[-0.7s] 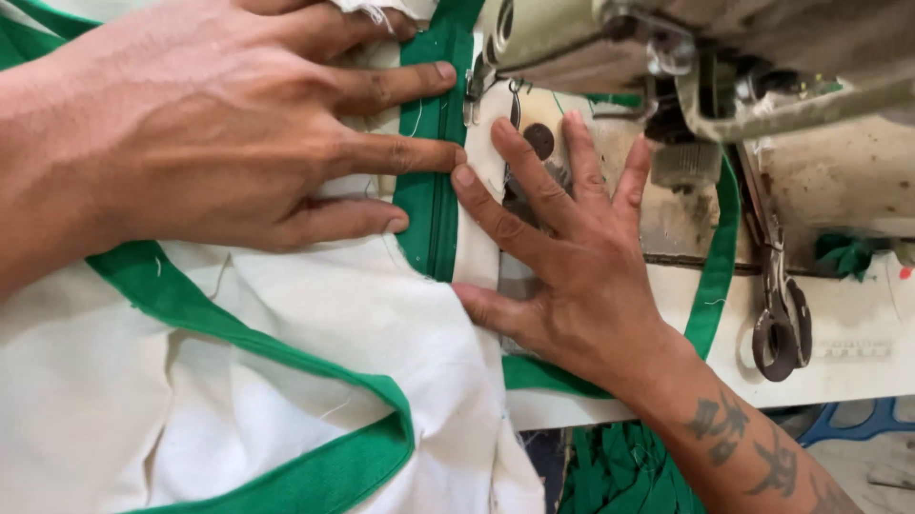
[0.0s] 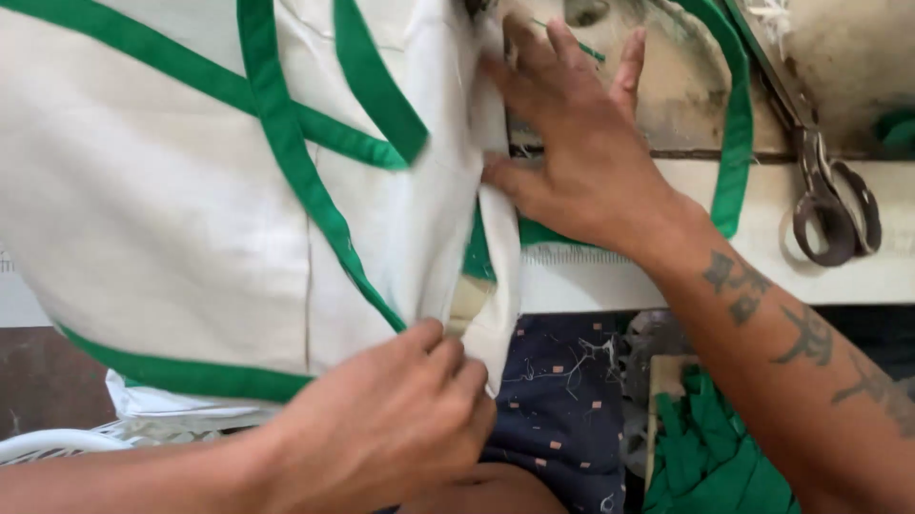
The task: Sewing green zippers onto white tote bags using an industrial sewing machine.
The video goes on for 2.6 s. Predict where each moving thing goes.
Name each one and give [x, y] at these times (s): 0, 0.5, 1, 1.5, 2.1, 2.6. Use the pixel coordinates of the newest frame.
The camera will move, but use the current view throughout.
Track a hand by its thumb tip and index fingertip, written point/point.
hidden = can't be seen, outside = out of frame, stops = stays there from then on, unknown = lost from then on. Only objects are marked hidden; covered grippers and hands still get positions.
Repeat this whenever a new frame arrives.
white tote bag with green straps and zipper: [272, 178] [289, 169] [283, 180] [287, 186] [285, 184] [356, 224]
left hand: [469, 424]/[461, 408] [484, 261]/[478, 227] [451, 271]/[482, 255] [434, 290]/[479, 255] [479, 259]/[501, 187] [367, 161]/[381, 154]
right hand: [493, 148]/[490, 42] [501, 328]/[560, 361] [496, 356]/[517, 371] [510, 351]/[530, 361] [506, 361]/[532, 342] [493, 255]/[481, 157]

